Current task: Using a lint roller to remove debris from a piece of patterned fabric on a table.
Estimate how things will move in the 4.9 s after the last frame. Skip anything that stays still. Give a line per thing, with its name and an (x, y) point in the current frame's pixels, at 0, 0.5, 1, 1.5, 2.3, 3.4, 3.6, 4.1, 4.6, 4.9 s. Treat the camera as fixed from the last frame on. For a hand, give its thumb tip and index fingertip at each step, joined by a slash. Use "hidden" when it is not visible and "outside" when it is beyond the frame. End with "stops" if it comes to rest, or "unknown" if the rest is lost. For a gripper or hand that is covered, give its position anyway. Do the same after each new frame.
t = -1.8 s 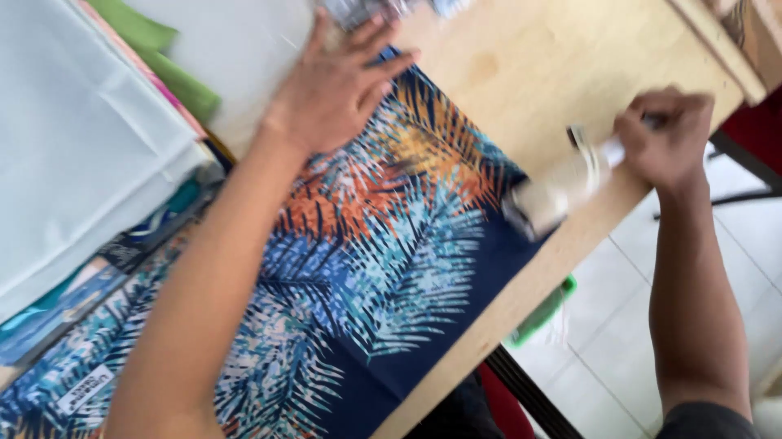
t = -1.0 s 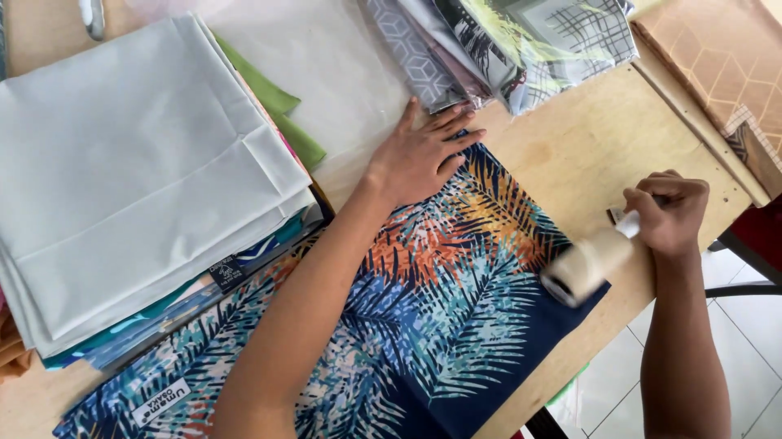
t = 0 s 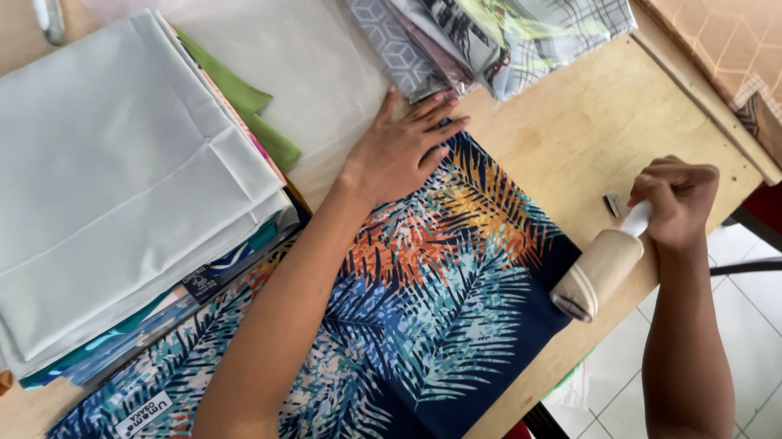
lint roller with white handle: (604, 267) (575, 216) (602, 266) (593, 251) (582, 242) (497, 185) (522, 205) (511, 198) (498, 145) (498, 134)
left hand: (451, 150)/(470, 118) (450, 150)/(471, 119) (450, 148)/(472, 116) (449, 148)/(472, 117) (452, 150)/(473, 119) (448, 139)/(467, 108) (447, 134)/(467, 103) (439, 113)/(451, 69) (398, 78)/(424, 63) (536, 217)/(556, 210)
right hand: (642, 176)/(630, 199) (645, 161)/(628, 184) (644, 178)/(633, 198) (649, 176)/(641, 194) (642, 175)/(627, 199) (532, 106)/(555, 130) (541, 104)/(544, 135) (551, 90)/(544, 127) (568, 81)/(553, 119) (573, 73)/(561, 120)

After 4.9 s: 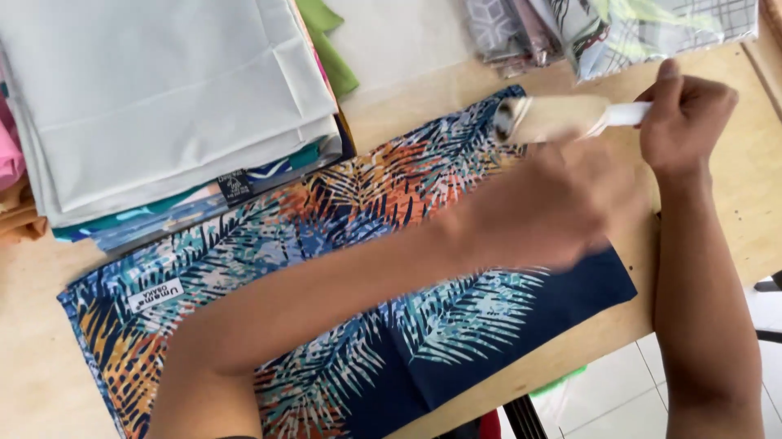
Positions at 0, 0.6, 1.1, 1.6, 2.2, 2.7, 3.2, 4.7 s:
lint roller with white handle: (562, 118) (539, 157) (544, 139) (553, 106) (564, 158) (624, 245) (624, 255) (613, 226)
left hand: (589, 201)/(614, 197) (569, 352)/(616, 319) (569, 351)/(615, 317) (575, 347)/(620, 318) (514, 127)/(540, 105) (516, 132)/(545, 106) (517, 130)/(545, 102) (604, 368)/(625, 313)
right hand: (666, 66)/(635, 116) (616, 81)/(610, 120) (637, 75)/(619, 110) (659, 59)/(630, 101) (647, 110)/(655, 136) (713, 181)/(703, 207) (699, 164)/(677, 193) (701, 139)/(700, 190)

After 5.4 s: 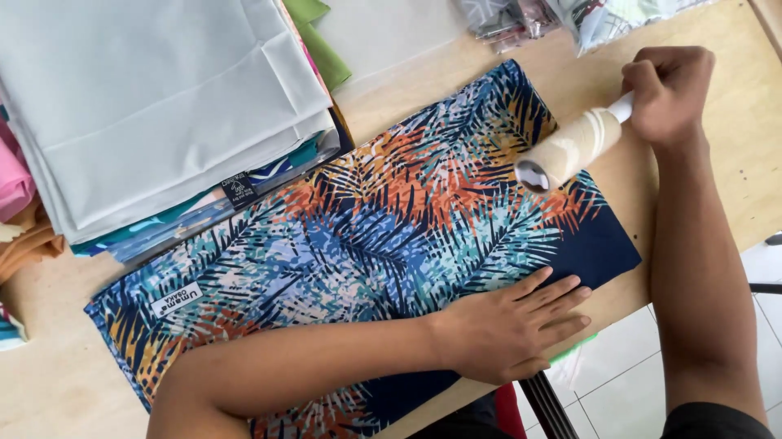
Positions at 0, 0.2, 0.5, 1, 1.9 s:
lint roller with white handle: (574, 145) (546, 69) (580, 131) (603, 234) (493, 203)
left hand: (549, 364)/(589, 319) (555, 367)/(593, 323) (519, 120)/(541, 111) (501, 98)/(525, 67) unknown
right hand: (634, 67)/(639, 95) (646, 39)/(656, 77) (656, 50)/(647, 87) (673, 153)/(688, 178) (589, 233)/(592, 229)

